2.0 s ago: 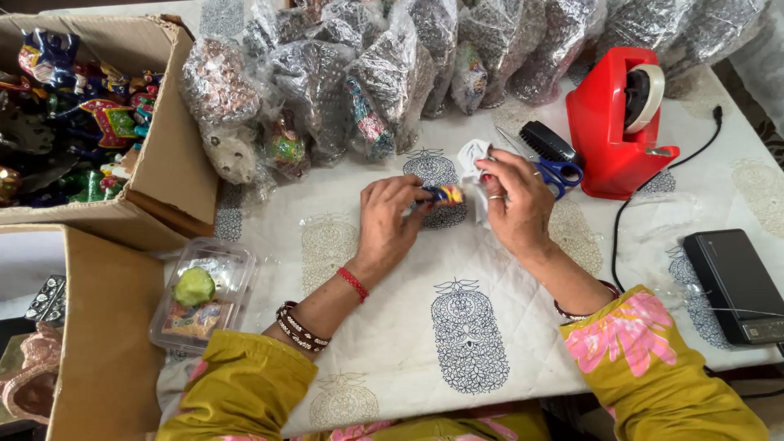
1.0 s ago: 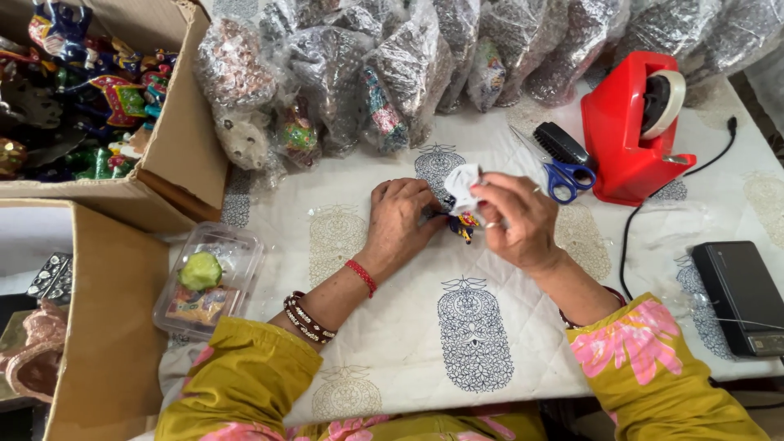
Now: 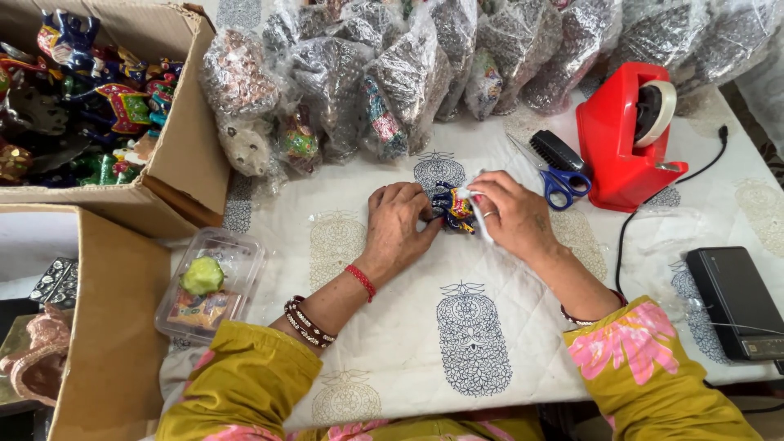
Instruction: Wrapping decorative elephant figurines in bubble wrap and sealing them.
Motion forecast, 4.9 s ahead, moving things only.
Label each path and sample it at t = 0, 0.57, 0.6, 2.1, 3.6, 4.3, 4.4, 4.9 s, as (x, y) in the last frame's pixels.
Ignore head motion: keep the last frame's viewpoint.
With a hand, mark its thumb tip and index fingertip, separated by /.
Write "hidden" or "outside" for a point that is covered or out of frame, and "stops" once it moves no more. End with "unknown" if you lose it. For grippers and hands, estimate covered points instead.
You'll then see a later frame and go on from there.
small blue painted animal figurine: (454, 208) (456, 209) (455, 207) (450, 209) (453, 204) (440, 207) (445, 203) (435, 211)
white wiping cloth: (475, 203) (474, 204) (480, 204) (467, 183) (482, 215) (457, 231) (465, 220) (444, 204)
left hand: (438, 225)/(425, 220) (437, 225)/(431, 215) (437, 224)/(431, 214) (425, 214)/(429, 196) (449, 208)/(439, 208) (447, 215)/(434, 214) (446, 214)/(431, 212) (439, 223)/(433, 202)
right hand: (479, 200)/(471, 190) (480, 200)/(472, 189) (485, 199)/(476, 187) (488, 199)/(472, 174) (452, 222)/(466, 192) (460, 211)/(451, 182) (468, 202)/(462, 179) (452, 220)/(440, 190)

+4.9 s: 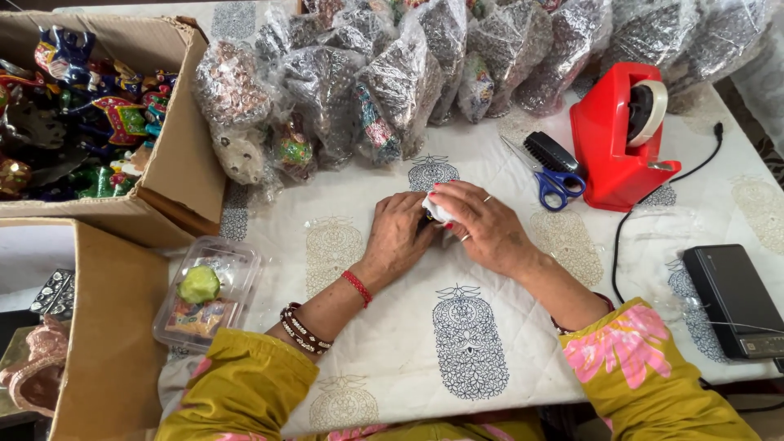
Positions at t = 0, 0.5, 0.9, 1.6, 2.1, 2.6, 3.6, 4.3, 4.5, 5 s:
small blue painted animal figurine: (431, 214) (442, 209) (443, 206) (442, 228) (435, 209) (432, 206) (444, 198) (437, 207) (432, 195) (428, 188)
white wiping cloth: (439, 208) (467, 206) (462, 206) (456, 226) (456, 210) (454, 210) (473, 212) (469, 203) (512, 166) (524, 165)
left hand: (435, 227)/(428, 206) (440, 226)/(434, 200) (437, 224)/(432, 200) (451, 237)/(446, 208) (441, 219)/(431, 207) (443, 219)/(429, 215) (439, 212)/(426, 185) (440, 223)/(427, 200) (434, 212)/(416, 193) (429, 201)/(412, 179)
right hand: (447, 224)/(434, 194) (477, 200)/(467, 177) (482, 209)/(461, 181) (446, 224)/(451, 203) (446, 225)/(450, 187) (458, 225)/(451, 185) (457, 211)/(454, 192) (463, 203)/(459, 182) (503, 173)/(517, 142) (453, 208)/(473, 166)

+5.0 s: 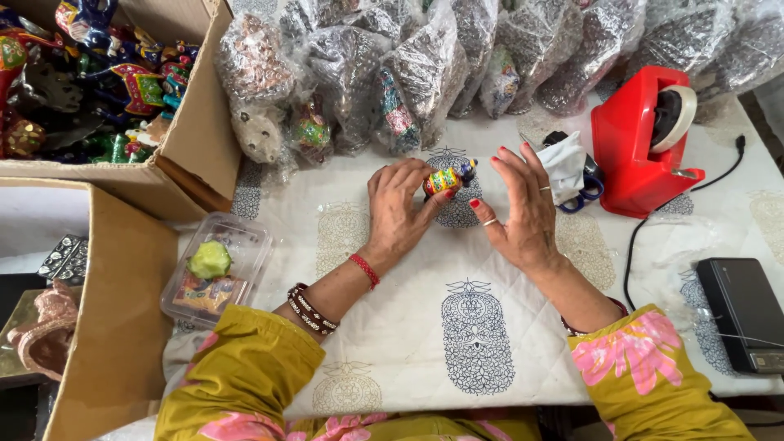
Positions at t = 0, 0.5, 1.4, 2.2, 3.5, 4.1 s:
small blue painted animal figurine: (446, 180) (441, 188) (422, 186) stops
left hand: (447, 194)/(431, 170) (444, 201)/(430, 184) (440, 226)/(378, 175) outside/(91, 431) (149, 431)/(133, 417) (191, 432)/(170, 408)
right hand: (472, 202)/(496, 160) (475, 208)/(482, 174) (475, 190)/(480, 169) (482, 181)/(485, 167) (483, 179)/(487, 164) (325, 415)/(305, 412)

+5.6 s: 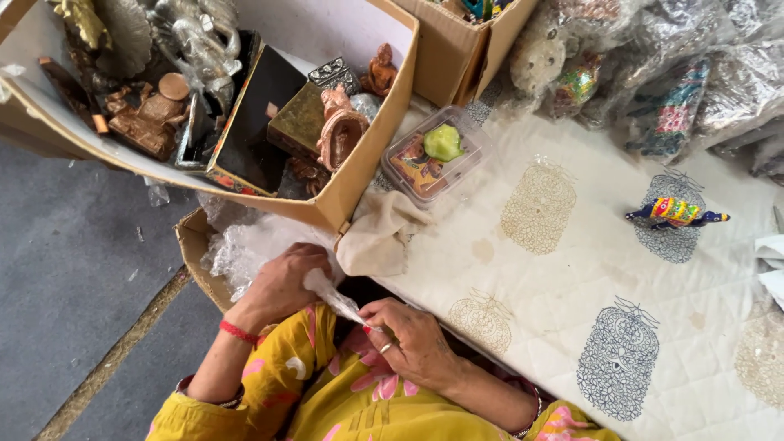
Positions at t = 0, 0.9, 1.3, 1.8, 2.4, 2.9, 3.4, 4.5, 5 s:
clear bubble wrap sheet: (333, 295) (300, 289) (316, 332) (305, 303) (435, 334) (633, 276) (544, 299) (549, 302) (551, 302)
left hand: (314, 298)/(329, 275) (281, 256)/(278, 252) (281, 295)/(297, 268) (279, 255)/(272, 241) (272, 248)/(264, 236) (279, 254)/(265, 201) (464, 218)/(473, 185) outside/(734, 409) unknown
right hand: (370, 330)/(374, 323) (373, 339)/(376, 332) (373, 332)/(372, 322) (381, 339)/(378, 334) (565, 333)/(571, 332) outside (562, 268)/(559, 258) (560, 277)/(562, 264) (559, 274)/(562, 261)

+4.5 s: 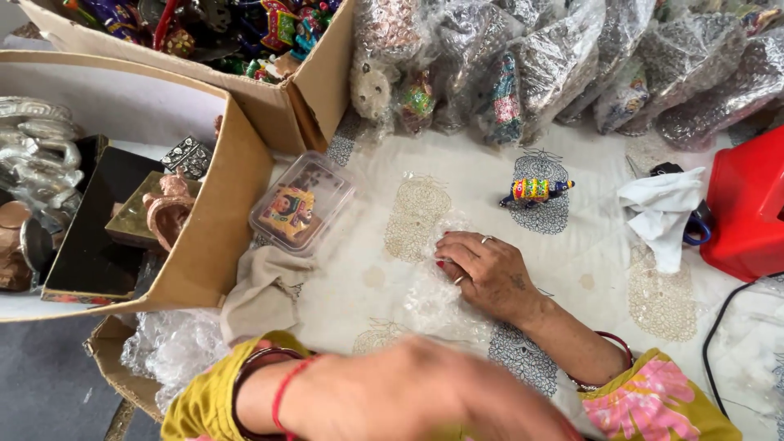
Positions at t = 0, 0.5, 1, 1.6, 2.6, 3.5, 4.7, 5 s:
small blue painted animal figurine: (534, 191) (534, 191) (534, 191) (534, 191) hidden (589, 174) (605, 169) (611, 167)
clear bubble wrap sheet: (441, 292) (443, 291) (442, 291) (440, 294) (522, 243) (482, 220) (513, 222) (506, 208)
right hand: (445, 266)/(441, 254) (443, 264)/(441, 251) (442, 266)/(440, 252) (444, 264)/(439, 253) (584, 179)/(589, 174) (588, 176)/(596, 163) (591, 176)/(580, 186) (580, 182)/(564, 177)

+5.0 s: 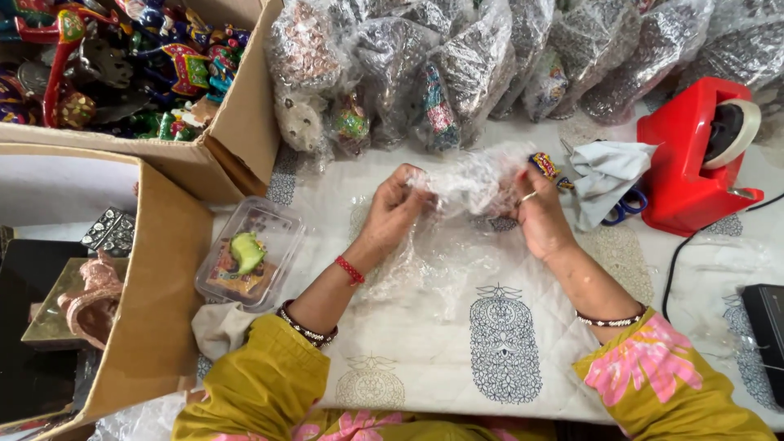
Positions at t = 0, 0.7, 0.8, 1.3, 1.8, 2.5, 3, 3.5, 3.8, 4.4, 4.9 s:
clear bubble wrap sheet: (459, 214) (483, 202) (479, 199) (470, 206) (430, 175) (456, 162) (441, 219) (451, 209) (454, 215) (453, 239) (439, 227)
left hand: (432, 192)/(432, 188) (429, 195)/(425, 178) (418, 188)/(411, 169) (439, 190)/(407, 145) (388, 161)/(365, 130) (445, 224)/(453, 213) (474, 299)/(495, 293) (463, 239)/(465, 228) (454, 242)/(446, 215) (456, 245)/(450, 216) (447, 249)/(432, 186)
right hand: (521, 178)/(506, 173) (537, 162)/(531, 166) (535, 163)/(532, 166) (506, 185)/(500, 194) (480, 211)/(481, 175) (519, 178)/(534, 154) (464, 230)/(461, 204) (487, 202)/(486, 180) (487, 203)/(489, 183) (465, 225)/(466, 202) (447, 257)/(445, 212)

